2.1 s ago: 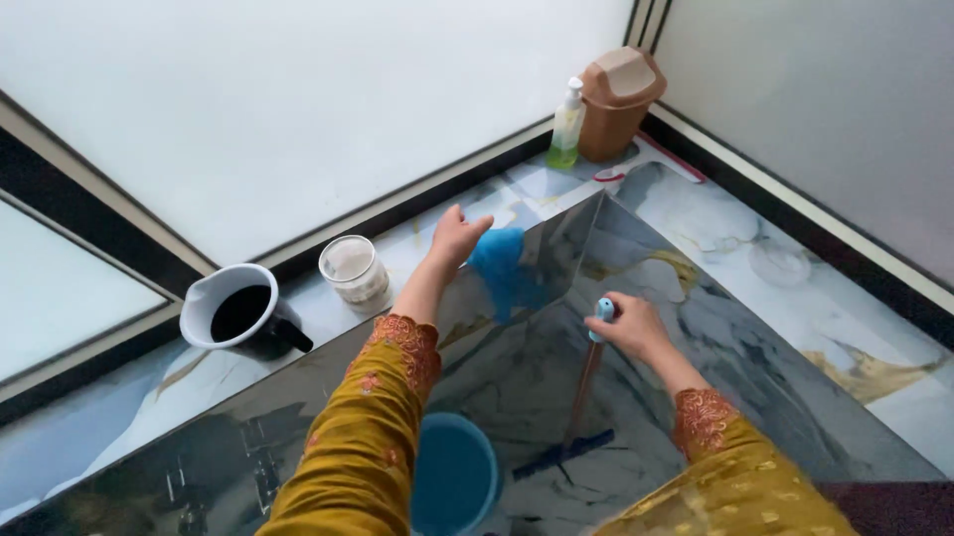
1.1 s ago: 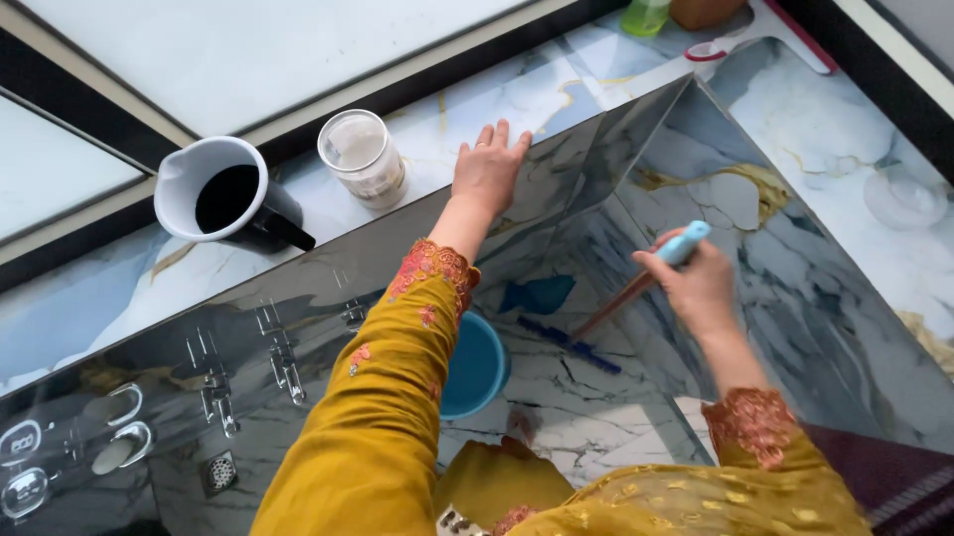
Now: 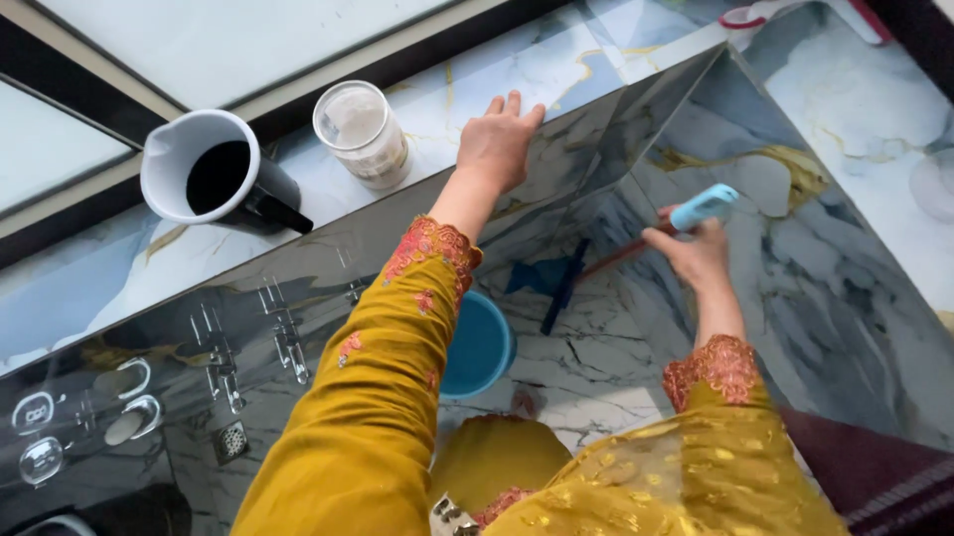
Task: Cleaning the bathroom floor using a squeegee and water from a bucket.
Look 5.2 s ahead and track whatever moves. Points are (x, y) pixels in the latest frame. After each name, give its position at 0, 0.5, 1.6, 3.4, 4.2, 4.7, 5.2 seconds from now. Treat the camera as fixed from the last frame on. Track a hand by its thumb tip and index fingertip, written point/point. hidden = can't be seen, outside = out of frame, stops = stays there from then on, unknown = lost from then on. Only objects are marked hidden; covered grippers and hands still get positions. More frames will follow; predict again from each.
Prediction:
floor squeegee with red-brown handle and blue head: (634, 249) (599, 239) (659, 221) hidden hidden (640, 274) (624, 289)
blue cleaning cloth: (540, 275) (540, 275) (540, 275) (540, 275) (606, 196) (675, 153) (694, 19)
left hand: (512, 147)/(537, 106) (538, 240)/(556, 212) (492, 276)/(491, 266) (580, 290)/(573, 285) (583, 279)/(574, 270) (597, 279)/(596, 279) outside
right hand: (657, 218)/(672, 217) (612, 211)/(622, 207) (690, 213)/(691, 207) unknown

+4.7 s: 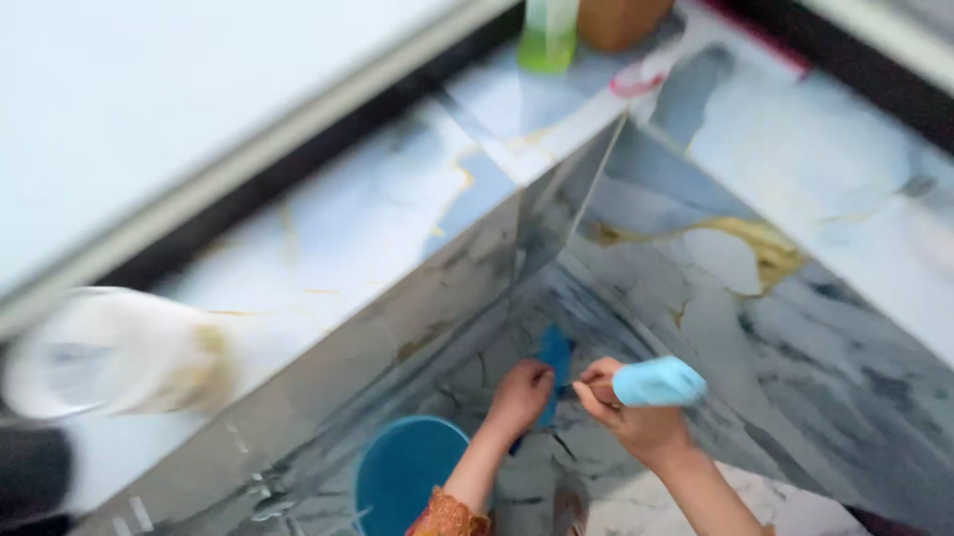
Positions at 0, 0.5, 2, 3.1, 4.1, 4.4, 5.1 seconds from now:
blue cleaning cloth: (555, 362) (505, 107) hidden hidden hidden hidden hidden
left hand: (548, 373)/(549, 370) (468, 35)/outside outside outside outside outside outside
right hand: (573, 398)/(586, 400) (556, 365)/(589, 377) outside outside outside outside outside

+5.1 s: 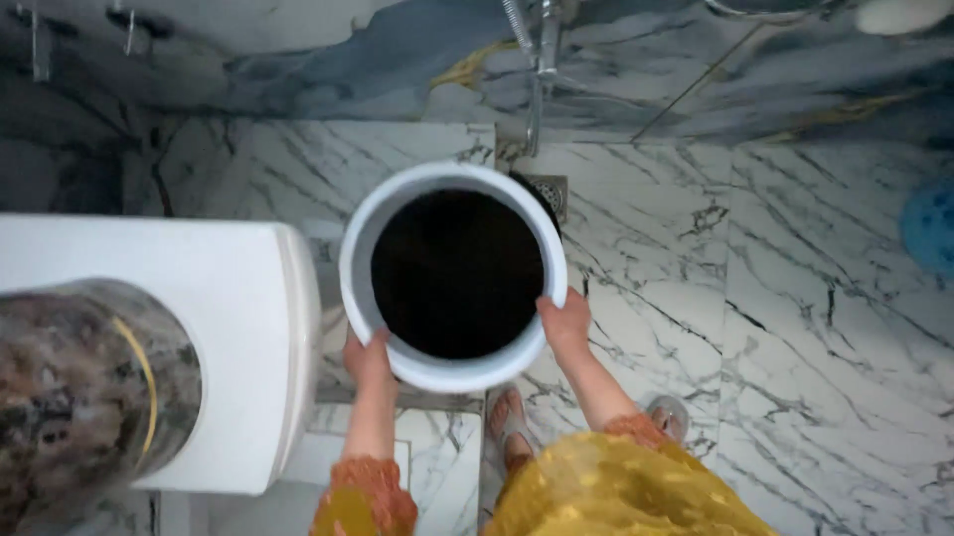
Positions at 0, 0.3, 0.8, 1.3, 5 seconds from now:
dark marbled bucket with white rim: (455, 277) (536, 347) (666, 440) (716, 450) outside
left hand: (384, 332)/(376, 321) (469, 398)/(463, 388) (593, 459)/(589, 451) (663, 450)/(655, 452) unknown
right hand: (545, 299)/(547, 294) (644, 374)/(643, 362) (783, 502)/(781, 488) (859, 509)/(886, 490) outside

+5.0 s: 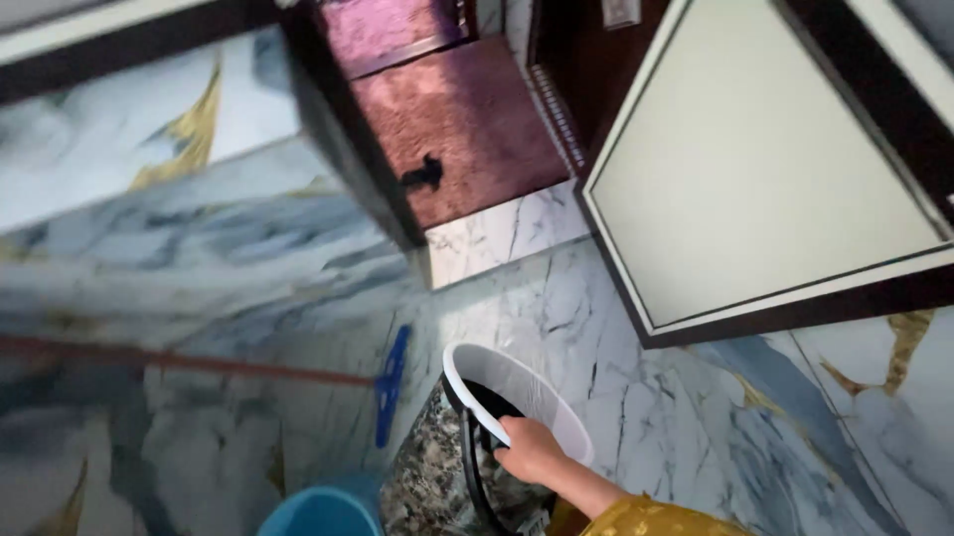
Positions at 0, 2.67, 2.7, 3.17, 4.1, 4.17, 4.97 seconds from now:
dark marbled bucket with white rim: (474, 451) outside outside outside outside outside hidden
right hand: (498, 451)/(507, 438) outside outside outside outside outside outside

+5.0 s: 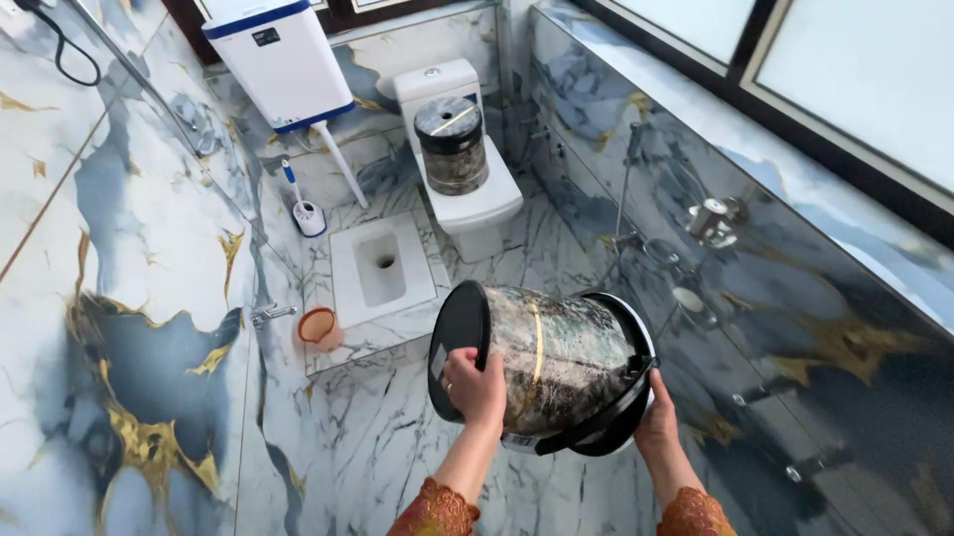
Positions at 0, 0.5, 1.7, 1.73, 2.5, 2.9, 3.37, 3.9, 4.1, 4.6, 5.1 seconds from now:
dark marbled bucket with white rim: (544, 369) (529, 239) (492, 8) (493, 9) outside outside hidden hidden hidden hidden hidden
left hand: (492, 356)/(472, 356) (470, 253)/(452, 264) (440, 170)/(444, 172) (441, 169)/(445, 171) (494, 182)/(499, 185) (571, 235)/(576, 242) (667, 324)/(671, 335) (847, 457)/(850, 472) (929, 525)/outside outside outside
right hand: (656, 371)/(633, 368) (607, 253)/(604, 252) (510, 62)/(501, 51) (509, 64)/(502, 53) (522, 164)/(525, 137) (579, 259)/(587, 247) (645, 372)/(655, 366) (798, 514)/(812, 511) outside outside outside

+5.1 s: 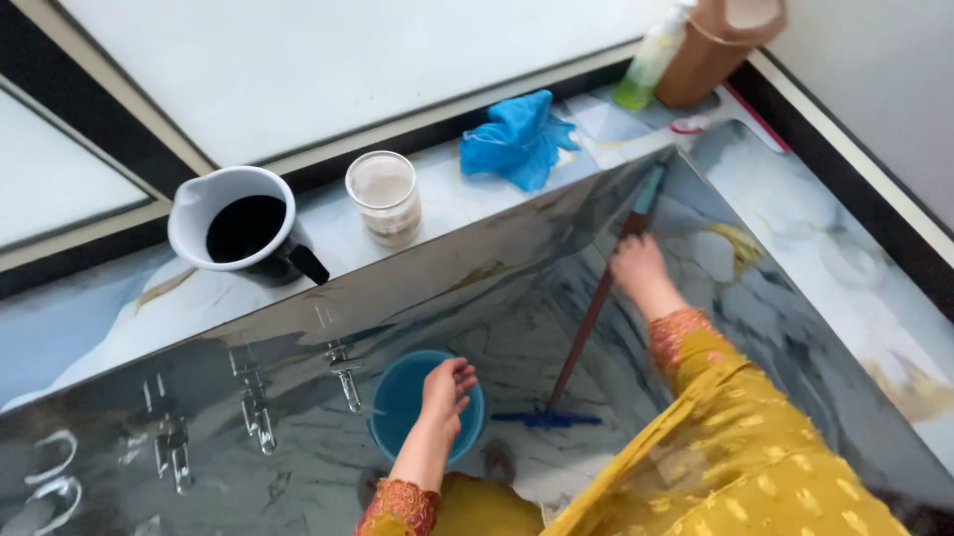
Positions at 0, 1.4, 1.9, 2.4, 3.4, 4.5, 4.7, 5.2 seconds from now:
floor squeegee with red-brown handle and blue head: (599, 298) (620, 350) (606, 434) outside outside outside outside outside
left hand: (457, 361)/(465, 362) (427, 369)/(439, 372) (442, 463)/(456, 465) outside outside outside outside outside
right hand: (621, 269)/(622, 264) (663, 441)/(675, 425) outside outside outside outside outside outside

